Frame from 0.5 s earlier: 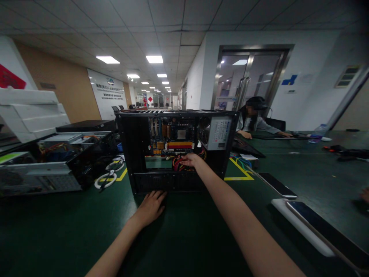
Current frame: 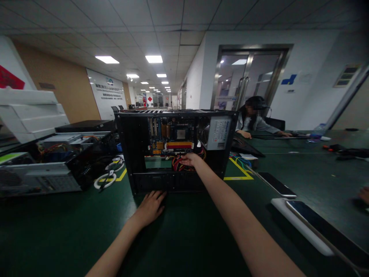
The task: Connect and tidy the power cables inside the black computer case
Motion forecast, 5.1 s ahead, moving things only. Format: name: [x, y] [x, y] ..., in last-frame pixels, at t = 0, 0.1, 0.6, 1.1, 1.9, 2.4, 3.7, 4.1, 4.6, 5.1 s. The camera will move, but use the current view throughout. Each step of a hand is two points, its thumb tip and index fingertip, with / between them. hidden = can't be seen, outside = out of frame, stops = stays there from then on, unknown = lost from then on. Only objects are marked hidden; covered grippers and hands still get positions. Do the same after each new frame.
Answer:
bundle of red, yellow and black power cables: [180, 163] [180, 163] [180, 164] [189, 163] [186, 165] [185, 165] [180, 164] stops
right hand: [182, 158]/[182, 155] [182, 158]/[181, 156] [181, 157]/[180, 157] [187, 155]/[185, 154] [179, 174]/[177, 175] [180, 176]/[180, 178] [182, 160]/[181, 158] stops

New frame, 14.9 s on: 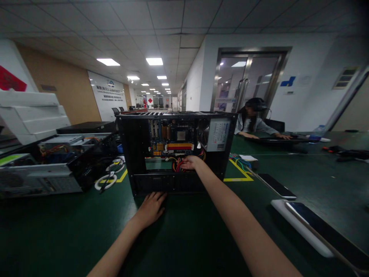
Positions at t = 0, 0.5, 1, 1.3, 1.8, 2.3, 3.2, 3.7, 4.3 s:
right hand: [183, 161]/[180, 159] [183, 160]/[181, 158] [183, 159]/[180, 156] [183, 159]/[179, 157] [180, 159]/[178, 159] [181, 162]/[179, 161] [180, 178]/[178, 179] [180, 178]/[180, 179] [178, 169]/[177, 171]

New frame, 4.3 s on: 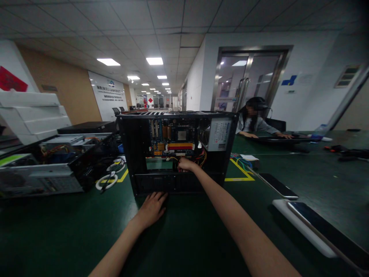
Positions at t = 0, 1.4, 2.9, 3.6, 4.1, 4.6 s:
right hand: [178, 169]/[178, 171] [184, 162]/[180, 160] [183, 159]/[180, 158] [184, 158]/[184, 158] [177, 170]/[176, 171] [180, 177]/[179, 178]

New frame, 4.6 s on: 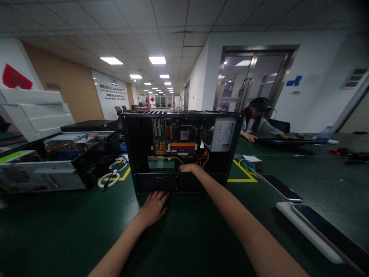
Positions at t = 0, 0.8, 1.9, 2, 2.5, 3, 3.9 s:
right hand: [181, 177]/[181, 178] [180, 173]/[180, 172] [185, 159]/[184, 158] [185, 159]/[184, 157] [185, 158]/[183, 156] [185, 158]/[182, 157] [184, 162]/[184, 162]

